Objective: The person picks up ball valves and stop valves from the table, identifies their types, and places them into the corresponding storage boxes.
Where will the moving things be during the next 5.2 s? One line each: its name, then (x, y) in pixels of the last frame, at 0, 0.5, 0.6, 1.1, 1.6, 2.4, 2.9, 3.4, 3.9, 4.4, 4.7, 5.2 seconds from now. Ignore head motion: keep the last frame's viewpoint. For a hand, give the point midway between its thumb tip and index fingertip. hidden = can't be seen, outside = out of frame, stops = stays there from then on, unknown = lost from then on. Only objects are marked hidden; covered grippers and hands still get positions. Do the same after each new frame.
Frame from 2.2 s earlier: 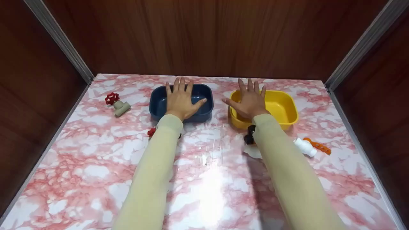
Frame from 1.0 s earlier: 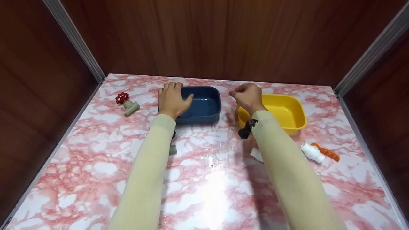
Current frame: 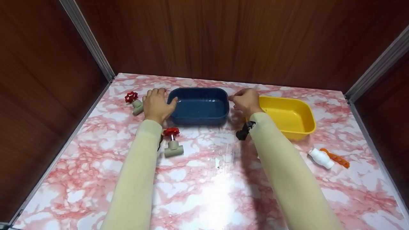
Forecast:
left hand: (174, 92) (164, 95) (162, 96) (156, 98) (148, 101) (139, 104) (136, 102) (135, 101) (135, 101) (139, 101) stops
right hand: (234, 95) (232, 97) (232, 97) (223, 95) (220, 98) stops

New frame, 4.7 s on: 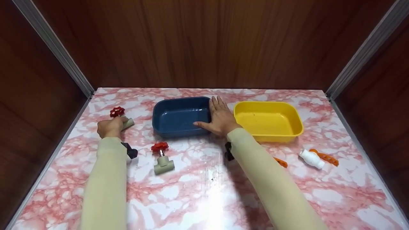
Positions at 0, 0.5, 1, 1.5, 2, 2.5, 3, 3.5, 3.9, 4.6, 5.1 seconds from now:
gray stop valve with red handwheel: (122, 119) (121, 119) (120, 119) (121, 117) (127, 110) (133, 107) (140, 104) (146, 102) (150, 101) (157, 101) (160, 101)
left hand: (125, 118) (124, 119) (123, 119) (125, 115) (130, 109) (135, 106) (140, 103) (148, 101) (153, 100) (159, 100) (163, 100)

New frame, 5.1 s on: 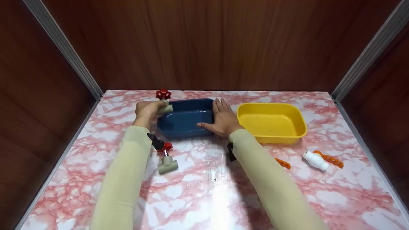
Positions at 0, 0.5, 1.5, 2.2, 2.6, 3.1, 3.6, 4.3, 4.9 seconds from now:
gray stop valve with red handwheel: (164, 102) (167, 103) (171, 104) (173, 106) (174, 107) (174, 108) (176, 111) (178, 113) (178, 115)
left hand: (168, 101) (171, 102) (175, 104) (176, 106) (177, 107) (178, 108) (180, 110) stops

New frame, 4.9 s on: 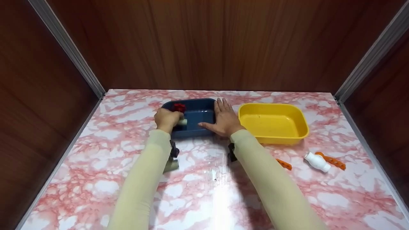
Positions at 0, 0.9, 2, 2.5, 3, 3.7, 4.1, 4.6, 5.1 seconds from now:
left hand: (180, 113) (180, 113) (180, 114) (180, 114) (180, 115) (179, 114) (180, 111) (181, 108) (172, 99)

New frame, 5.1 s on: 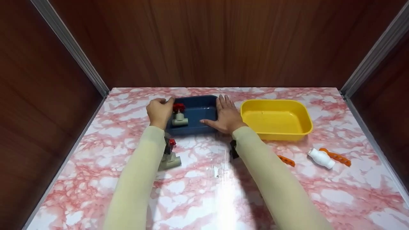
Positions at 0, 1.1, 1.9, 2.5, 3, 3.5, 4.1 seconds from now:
left hand: (174, 97) (149, 115) (151, 125) (153, 134) (157, 140) (163, 145) (167, 147)

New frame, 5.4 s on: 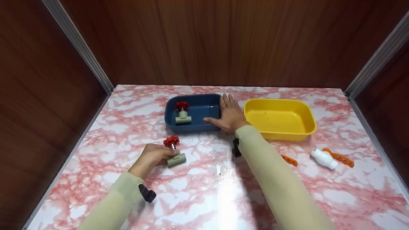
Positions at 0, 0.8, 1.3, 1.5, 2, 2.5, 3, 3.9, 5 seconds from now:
gray stop valve with red handwheel: (174, 151) (176, 152) (176, 150) (177, 149) (180, 146) (181, 142) (182, 136) (184, 130) (186, 125)
left hand: (181, 150) (182, 150) (183, 149) (184, 147) (186, 144) (187, 140) (189, 135) (191, 129) (192, 123)

